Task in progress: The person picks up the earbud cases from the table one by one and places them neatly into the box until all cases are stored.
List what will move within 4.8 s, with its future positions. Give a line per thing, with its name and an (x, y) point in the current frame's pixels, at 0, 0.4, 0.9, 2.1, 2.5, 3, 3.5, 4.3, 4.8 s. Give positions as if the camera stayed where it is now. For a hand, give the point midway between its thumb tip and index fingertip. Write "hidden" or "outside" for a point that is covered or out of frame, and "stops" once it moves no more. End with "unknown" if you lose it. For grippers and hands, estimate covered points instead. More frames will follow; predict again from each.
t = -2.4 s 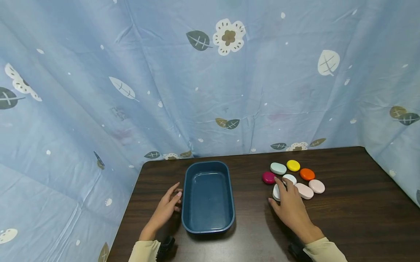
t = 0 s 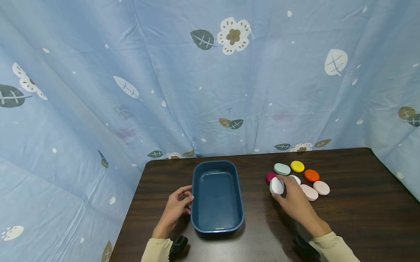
white oblong earbud case: (276, 186) (267, 181) (249, 174) (213, 173) (210, 173) (207, 175) (206, 178) (204, 182) (204, 182)
right hand: (276, 188) (266, 182) (248, 175) (210, 174) (206, 173) (204, 178) (204, 180) (216, 171) (248, 168)

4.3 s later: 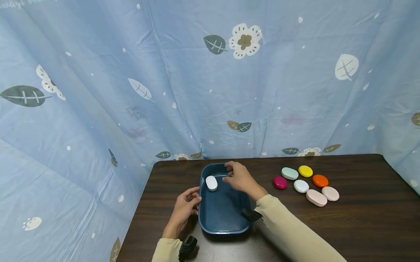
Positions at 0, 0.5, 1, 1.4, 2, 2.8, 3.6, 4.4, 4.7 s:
magenta round earbud case: (280, 183) (280, 183) (280, 183) (280, 183) (280, 183) (277, 185) (260, 175) (234, 173) (229, 175)
right hand: (224, 172) (256, 171) (275, 177) (284, 182) (282, 185) (275, 187) (258, 176) (231, 174) (225, 177)

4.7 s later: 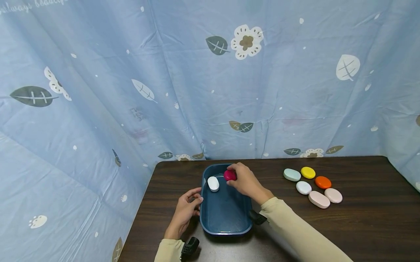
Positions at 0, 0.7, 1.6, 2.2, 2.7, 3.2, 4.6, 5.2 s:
magenta round earbud case: (230, 175) (227, 178) (227, 185) stops
right hand: (227, 177) (225, 179) (232, 173) (267, 173) (292, 180) (313, 186) (321, 202) (320, 205)

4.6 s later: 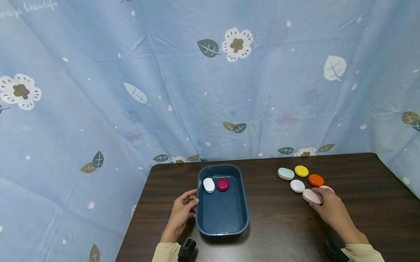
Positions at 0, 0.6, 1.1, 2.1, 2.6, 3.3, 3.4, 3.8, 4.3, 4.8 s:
pale pink oblong earbud case: (312, 196) (311, 200) (304, 195) (265, 183) (249, 179) (229, 182) (227, 183) (221, 186) (216, 191) (214, 194)
right hand: (314, 199) (313, 202) (306, 196) (265, 186) (249, 181) (228, 184) (226, 185) (219, 188) (214, 193) (212, 197)

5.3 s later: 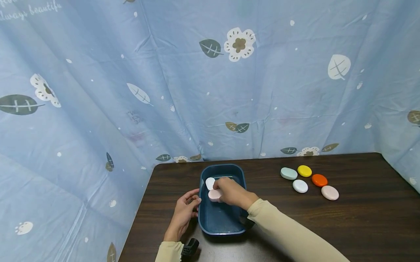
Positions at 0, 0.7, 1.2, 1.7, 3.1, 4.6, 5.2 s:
white round earbud case: (300, 186) (300, 186) (300, 186) (300, 186) (301, 188) (297, 184) (276, 179)
right hand: (213, 197) (214, 196) (237, 183) (269, 183) (303, 189) (296, 186) (275, 181)

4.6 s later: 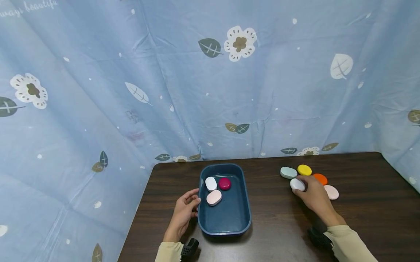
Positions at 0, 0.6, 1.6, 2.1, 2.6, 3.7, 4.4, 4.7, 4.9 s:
white round earbud case: (297, 185) (276, 180) (236, 189) (228, 192) (226, 195) stops
right hand: (297, 186) (276, 182) (233, 192) (225, 196) (224, 199) (243, 184) (285, 188) (290, 186) (291, 183)

